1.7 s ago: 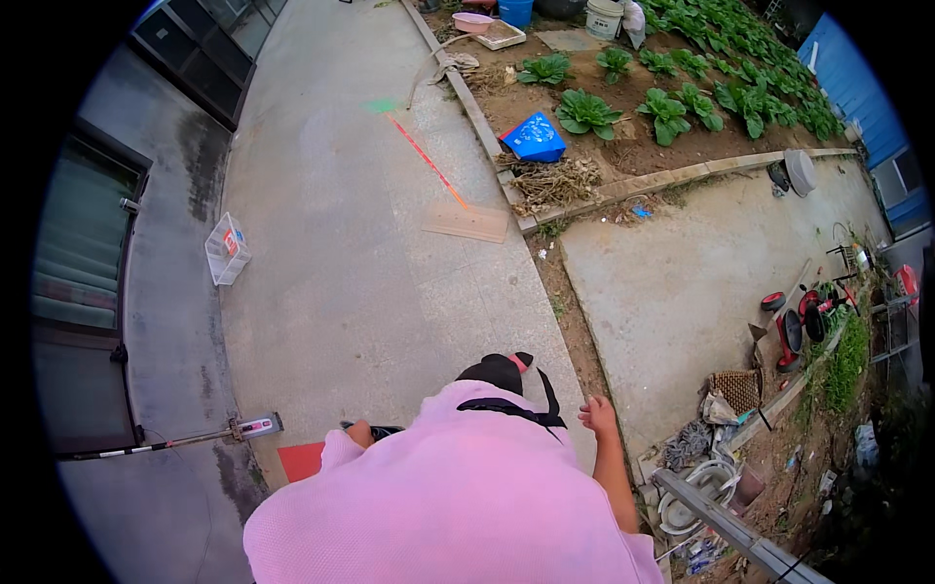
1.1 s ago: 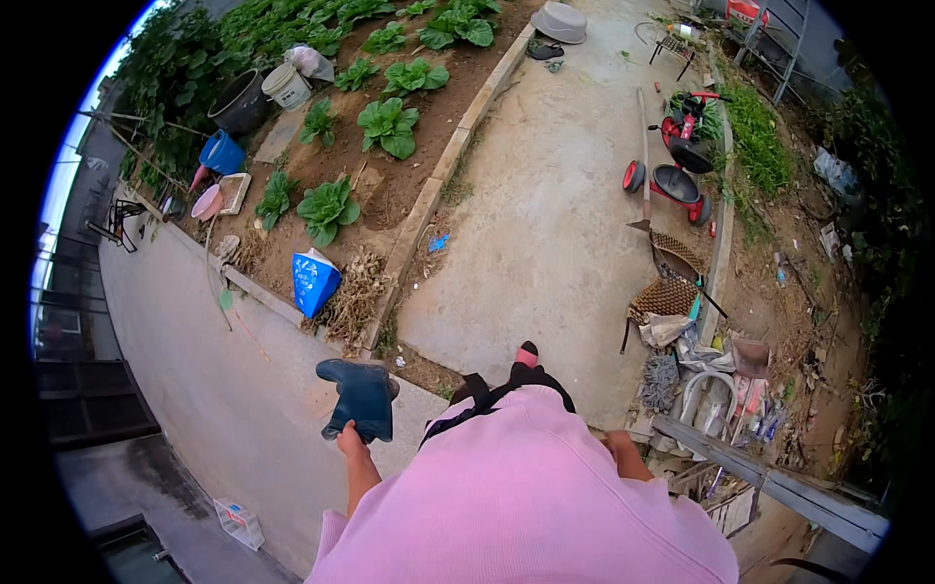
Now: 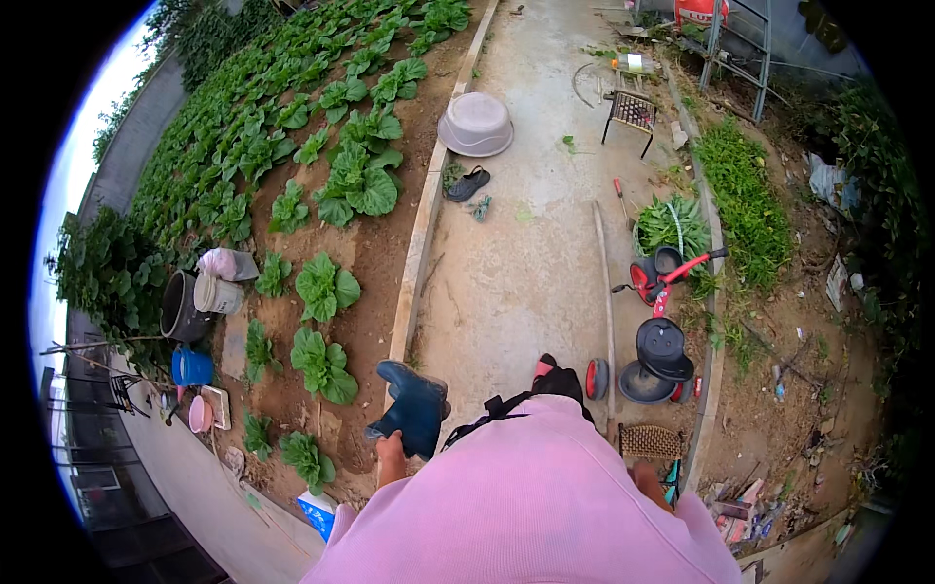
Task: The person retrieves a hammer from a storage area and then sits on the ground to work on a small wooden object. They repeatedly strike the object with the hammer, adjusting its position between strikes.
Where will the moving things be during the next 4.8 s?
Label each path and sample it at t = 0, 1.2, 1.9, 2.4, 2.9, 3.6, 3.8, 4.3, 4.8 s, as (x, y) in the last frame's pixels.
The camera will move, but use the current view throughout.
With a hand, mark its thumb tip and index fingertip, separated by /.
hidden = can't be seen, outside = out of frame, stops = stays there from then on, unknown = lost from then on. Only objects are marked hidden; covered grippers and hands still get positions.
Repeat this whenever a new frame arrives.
dark teal rubber boots: (413, 407) (445, 131) (469, 81) (493, 29) (510, 4) outside outside outside outside
left hand: (394, 434)/(390, 435) (428, 131)/(422, 136) (454, 80)/(451, 82) (485, 27)/(481, 31) (509, 2)/(506, 6) outside outside outside outside
right hand: (636, 458)/(630, 461) (651, 150)/(648, 153) (621, 101)/(619, 101) outside (618, 21)/(617, 23) outside outside outside outside

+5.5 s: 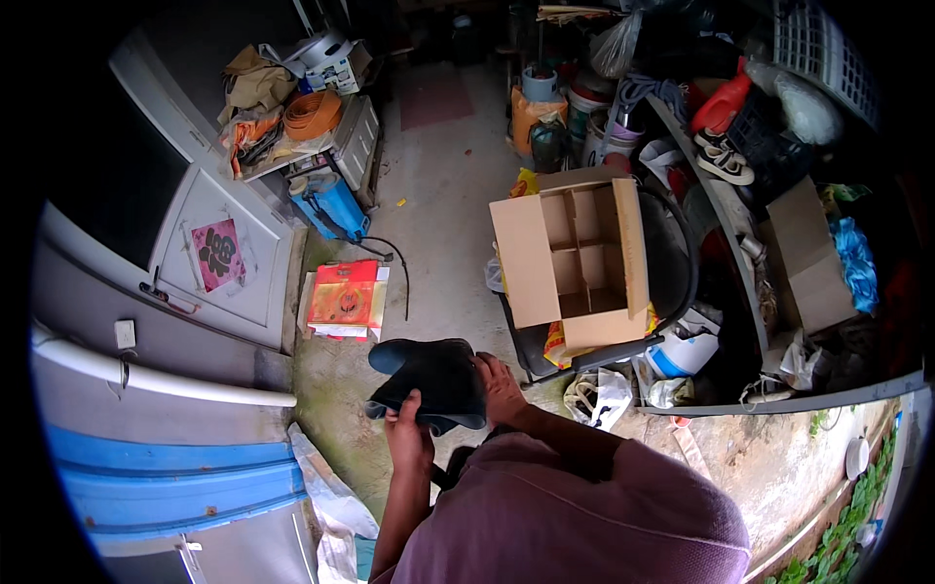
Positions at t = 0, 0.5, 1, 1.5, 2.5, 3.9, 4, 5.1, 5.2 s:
dark teal rubber boots: (431, 381) (399, 256) (457, 180) (479, 143) (527, 92) outside outside hidden hidden
left hand: (415, 396)/(410, 383) (385, 230)/(386, 222) (434, 185)/(443, 186) (466, 147)/(466, 156) (505, 80)/(510, 85) outside outside (472, 107)/(464, 114) (475, 112)/(467, 118)
right hand: (469, 398)/(474, 355) (424, 272)/(430, 269) (468, 187)/(469, 186) (464, 141)/(468, 131) (493, 97)/(495, 87) (559, 110)/(564, 114) (559, 111)/(563, 115) (415, 199)/(419, 204) (410, 200)/(413, 207)

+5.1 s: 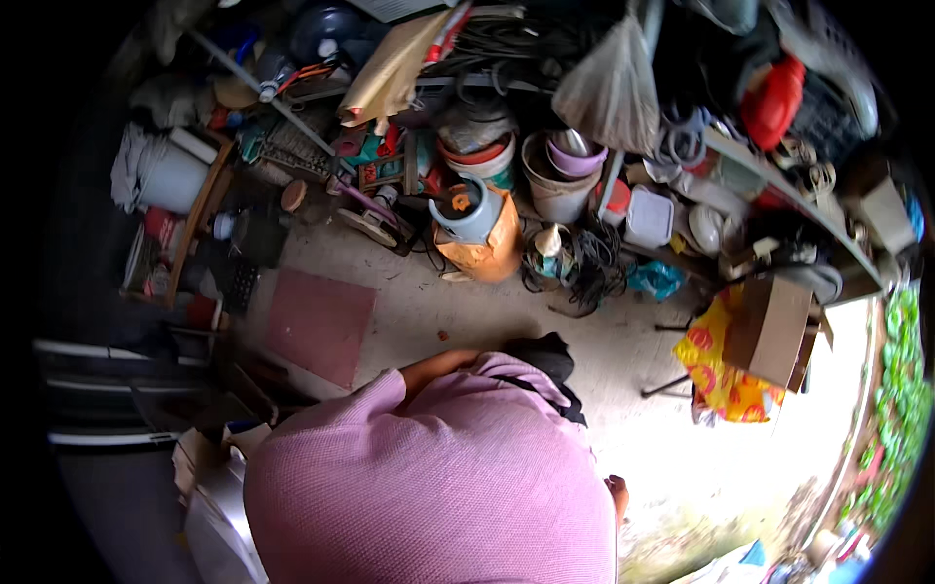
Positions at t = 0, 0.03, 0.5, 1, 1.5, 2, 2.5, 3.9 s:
left hand: (511, 360)/(511, 375) (523, 360)/(521, 374) (672, 380)/(657, 388) (768, 459)/(768, 459) (813, 447)/(801, 455) (857, 431)/(853, 432) (855, 379)/(852, 382) (841, 279)/(839, 283)
right hand: (607, 482)/(611, 477) (605, 488)/(609, 484) (618, 522)/(621, 521) (610, 531)/(605, 528) (740, 561)/(737, 561) (735, 533)/(729, 533) (833, 488)/(831, 487) (895, 275)/(893, 275)

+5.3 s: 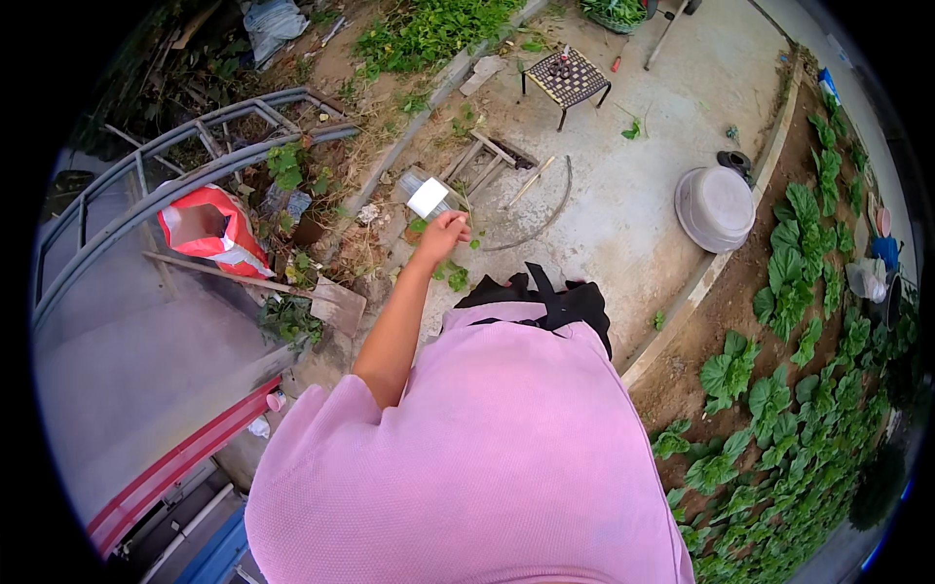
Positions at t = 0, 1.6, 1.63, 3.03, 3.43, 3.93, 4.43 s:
left hand: (459, 226)/(463, 225) (461, 260)/(463, 263) (459, 251)/(460, 253) (539, 166)/(550, 179) (540, 93)/(545, 104) (609, 124)/(597, 135) (655, 129)/(654, 136)
right hand: (611, 410)/(610, 406) (682, 189)/(677, 192) (684, 193)/(679, 197) (711, 194)/(706, 197) (695, 152)/(690, 156) (698, 121)/(698, 126) (698, 105)/(699, 108)

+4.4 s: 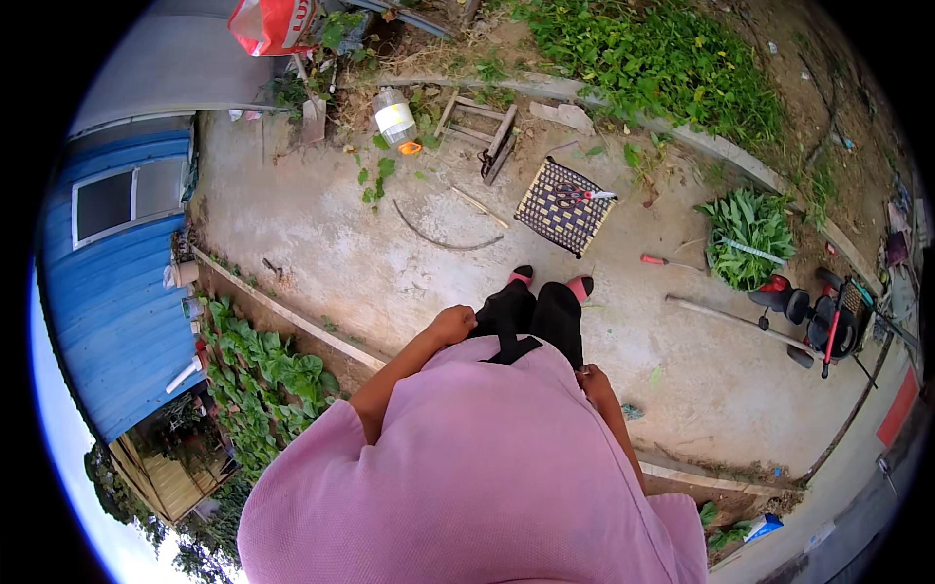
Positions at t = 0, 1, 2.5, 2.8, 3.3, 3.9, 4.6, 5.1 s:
woven checkered folding stool: (565, 206) (565, 206) (557, 210) (562, 221) (567, 225) (566, 156) (336, 173) (265, 214)
wooden folding stool frame: (479, 131) (479, 131) (479, 131) (479, 131) (455, 208) (424, 344) (413, 347) (376, 327)
red and black scissors: (580, 194) (580, 194) (580, 194) (572, 197) (565, 199) (556, 127) (332, 158) (265, 205)
left hand: (473, 325)/(467, 325) (453, 291)/(442, 296) (497, 158)/(481, 148) (496, 156)/(483, 146) (433, 226)/(431, 224) (440, 363)/(449, 369) (436, 373)/(441, 366) (391, 338)/(392, 328)
right hand: (574, 372)/(581, 373) (571, 340)/(579, 341) (584, 214)/(593, 184) (582, 211)/(590, 195) (576, 211)/(590, 200) (560, 136)/(571, 112) (333, 158)/(320, 139) (263, 197)/(255, 198)

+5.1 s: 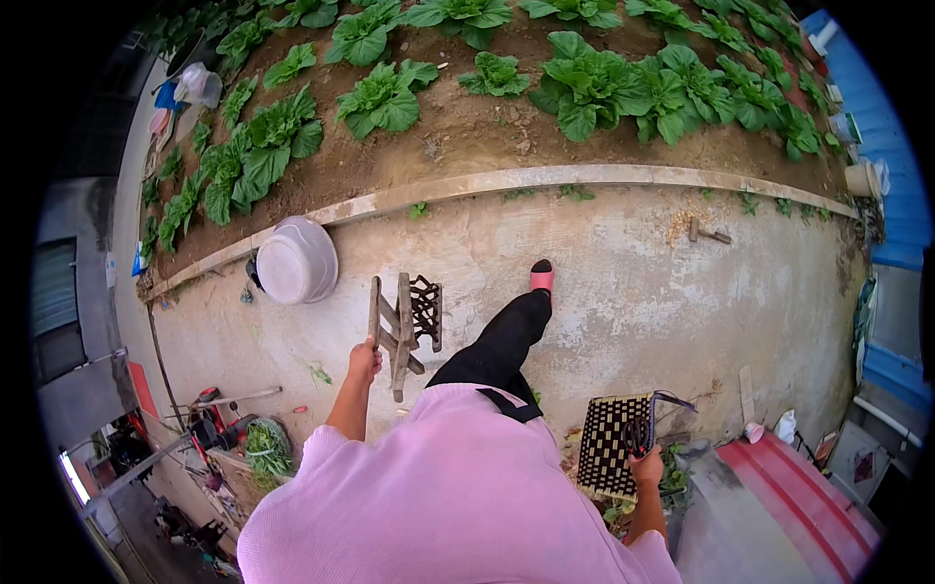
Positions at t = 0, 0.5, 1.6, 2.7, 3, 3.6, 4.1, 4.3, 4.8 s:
woven checkered folding stool: (617, 444) (653, 383) (611, 304) stops
wooden folding stool frame: (405, 327) (472, 256) (510, 233) (525, 231) (528, 223) (535, 236) (525, 253) (518, 254) (525, 251)
rusty hammer: (707, 234) (707, 234) (707, 234) (694, 236) (679, 244) (703, 225) (615, 252) (607, 261) (586, 232)
red and black scissors: (637, 437) hidden hidden (659, 283) hidden hidden hidden hidden hidden
left hand: (369, 336)/(374, 348) (431, 281)/(435, 291) (476, 254)/(482, 259) (515, 244)/(506, 249) (525, 248)/(515, 251) (545, 261)/(532, 258) (542, 272)/(530, 271) (538, 274)/(526, 273) (541, 267)/(529, 263)
right hand: (627, 457)/(649, 451) (654, 406)/(661, 400) (701, 289)/(703, 292) (699, 251)/(698, 245) (675, 257)/(677, 256) (702, 215)/(703, 216) (607, 240)/(609, 240) (598, 257)/(600, 258) (594, 251)/(589, 244)

